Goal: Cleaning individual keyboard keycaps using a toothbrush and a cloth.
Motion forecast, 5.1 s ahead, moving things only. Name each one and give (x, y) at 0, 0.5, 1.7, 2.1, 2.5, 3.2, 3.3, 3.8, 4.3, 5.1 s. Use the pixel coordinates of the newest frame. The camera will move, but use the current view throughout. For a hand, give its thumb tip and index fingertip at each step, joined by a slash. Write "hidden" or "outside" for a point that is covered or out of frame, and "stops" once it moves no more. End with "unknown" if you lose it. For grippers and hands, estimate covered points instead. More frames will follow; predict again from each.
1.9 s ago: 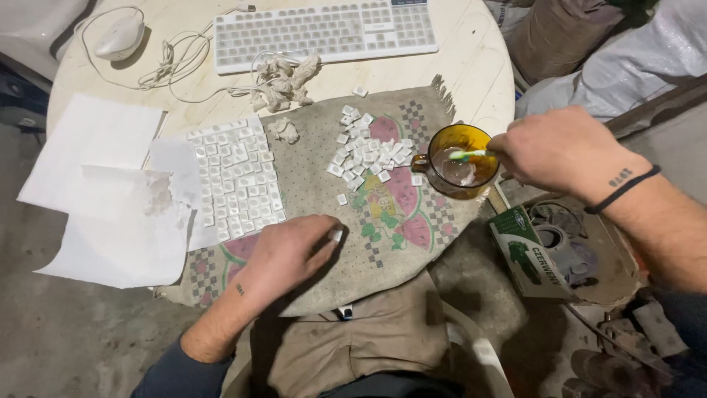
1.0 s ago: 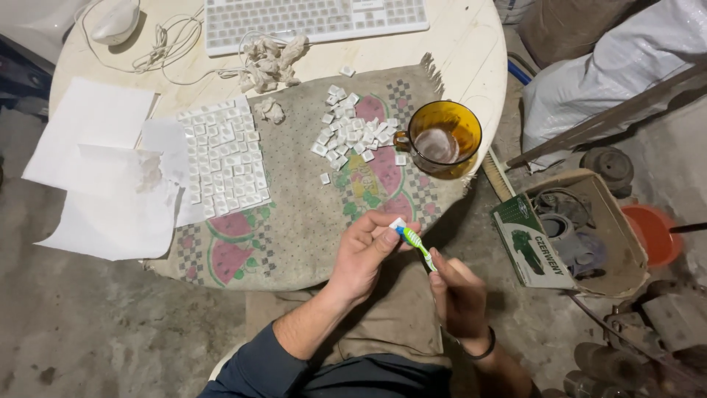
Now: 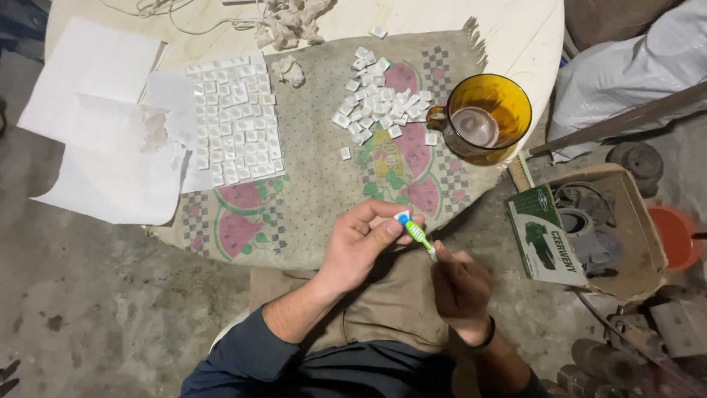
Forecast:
green toothbrush: (428, 245) (412, 251) hidden (523, 302) (489, 293) (331, 295) (340, 302) (341, 319) (347, 303) (330, 296)
white keycap: (401, 216) (387, 227) hidden (224, 310) (219, 308) (297, 286) (305, 293) (301, 301) (298, 293) (274, 295)
left hand: (398, 226)/(410, 217) (384, 239)/(389, 222) (202, 344)/(204, 345) (216, 320)/(223, 321) (219, 314)/(223, 303) (295, 296)/(301, 280) (299, 300)/(305, 283) (294, 309)/(300, 294) (296, 305)/(303, 290) (278, 307)/(282, 287)
right hand: (442, 261)/(439, 241) (427, 269)/(418, 248) unknown

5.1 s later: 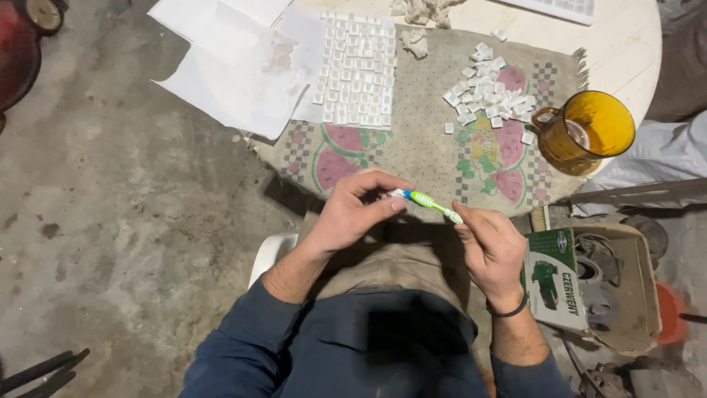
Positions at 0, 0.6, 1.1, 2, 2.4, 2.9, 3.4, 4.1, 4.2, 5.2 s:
green toothbrush: (444, 210) (438, 217) (436, 198) (443, 207) (435, 209) (439, 205) (443, 214) (446, 212) (443, 209) (440, 205)
white keycap: (398, 193) (393, 200) (394, 182) (397, 197) hidden hidden hidden (406, 195) (406, 193) (403, 179)
left hand: (400, 204)/(407, 188) (397, 212)/(408, 199) (392, 188)/(402, 180) (397, 200)/(403, 173) (395, 201)/(407, 183) (394, 199)/(413, 168) (401, 205)/(422, 171) (409, 204)/(417, 190) (414, 203)/(421, 190) (409, 192)/(419, 179)

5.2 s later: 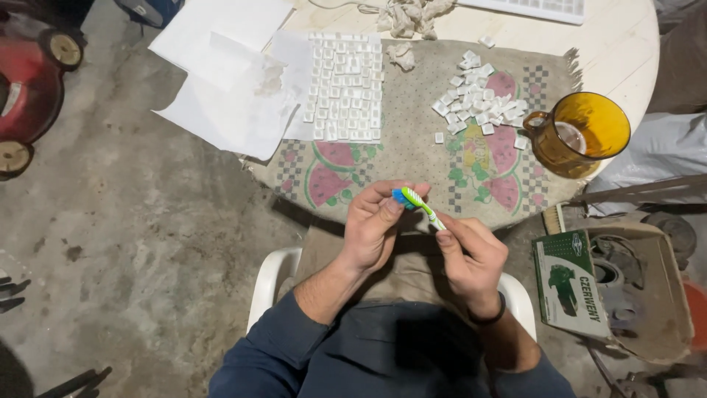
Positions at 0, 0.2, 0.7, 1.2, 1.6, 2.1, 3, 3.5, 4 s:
white keycap: (393, 192) (392, 189) (392, 185) (401, 191) (401, 197) (401, 204) (399, 198) (395, 194) (389, 200)
left hand: (399, 204)/(409, 191) (392, 195)/(405, 184) (387, 188)/(407, 181) (395, 196)/(404, 177) (394, 200)/(401, 180) (392, 198)/(390, 168) (400, 209)/(401, 190) (400, 207)/(400, 191) (389, 210)/(389, 192)
right hand: (441, 231)/(444, 214) (446, 233)/(449, 216) (443, 231)/(449, 213) (431, 236)/(434, 213) (428, 237)/(432, 214) (437, 241)/(440, 221) stops

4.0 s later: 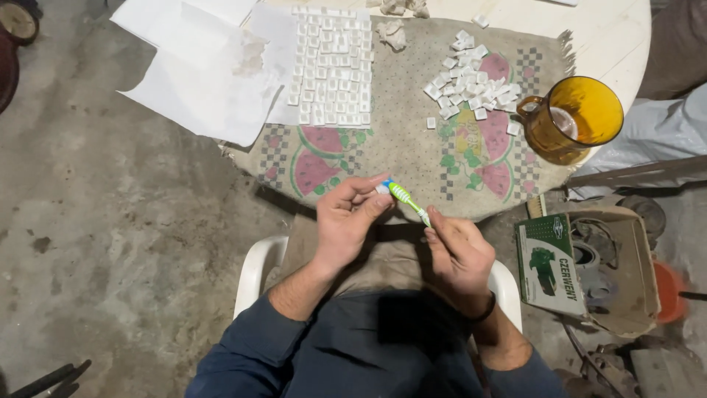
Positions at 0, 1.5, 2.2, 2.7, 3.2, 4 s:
green toothbrush: (420, 211) (499, 176) stops
white keycap: (382, 189) (221, 98) (357, 179) (379, 175) (390, 189) (406, 201)
stained paper towel sheet: (202, 85) (218, 110) (295, 202) (338, 209) (361, 218) (388, 219)
left hand: (382, 199)/(382, 180) (219, 108)/(223, 93) (348, 186)/(359, 172) (381, 183)/(384, 163) (387, 195)/(394, 183) (399, 208)/(399, 200)
right hand: (433, 230)/(436, 210) (282, 95)/(292, 88) (373, 179)/(374, 177) (394, 182)/(397, 170) (399, 197)/(401, 180) (409, 207)/(419, 197)

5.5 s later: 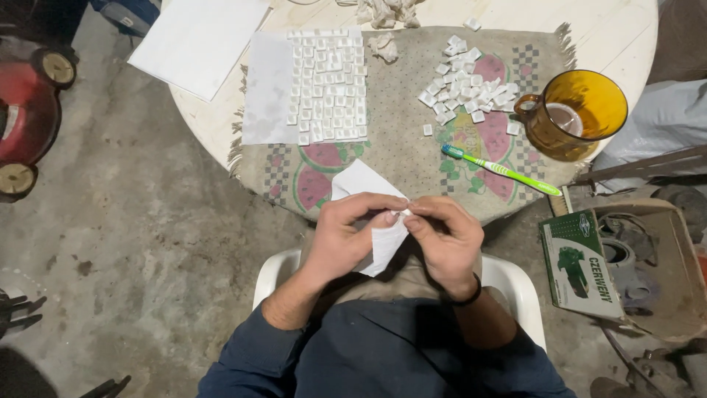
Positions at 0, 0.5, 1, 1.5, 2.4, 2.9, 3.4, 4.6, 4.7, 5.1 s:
white keycap: (403, 213) (408, 226) (400, 232) (394, 209) (393, 166) (395, 174) (395, 174) (440, 158) (427, 153) (294, 140)
stained paper towel sheet: (373, 216) (378, 214) (375, 211) (375, 223) (377, 213) (378, 218) (374, 219) (322, 196) (300, 197) (214, 161)
left hand: (393, 216)/(400, 203) (396, 236)/(406, 208) (393, 235)/(408, 217) (388, 215)/(387, 200) (387, 169)/(389, 158) (397, 189)/(399, 159) (402, 192)/(403, 154) (279, 193)/(293, 162) (252, 192)/(267, 166) (154, 161)/(159, 144)
right hand: (410, 217)/(416, 206) (409, 231)/(421, 227) (407, 237)/(413, 231) (404, 236)/(411, 196) (412, 179)/(419, 146) (413, 171)/(420, 168) (418, 175)/(420, 161) (446, 169)/(450, 150) (431, 163)/(435, 147) (300, 147)/(298, 133)

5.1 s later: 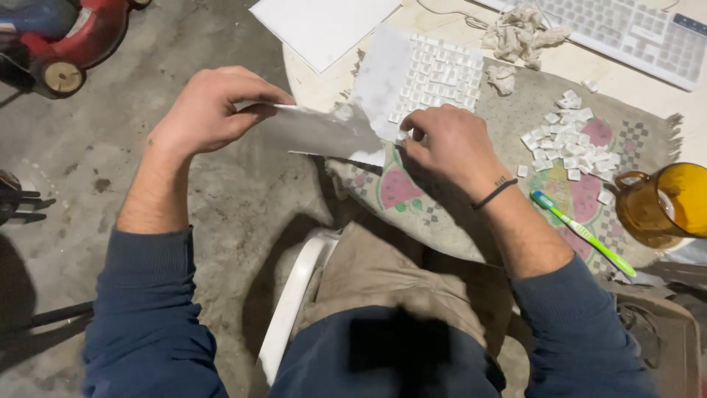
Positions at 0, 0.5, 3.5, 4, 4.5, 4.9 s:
small crumpled tissue wad: (502, 80) (502, 80) (523, 69) hidden hidden hidden
left hand: (270, 110)/(285, 95) (279, 109)/(296, 95) (518, 77)/(549, 50) (541, 69)/(552, 55) (530, 137)/(569, 21) (471, 189)/(478, 119)

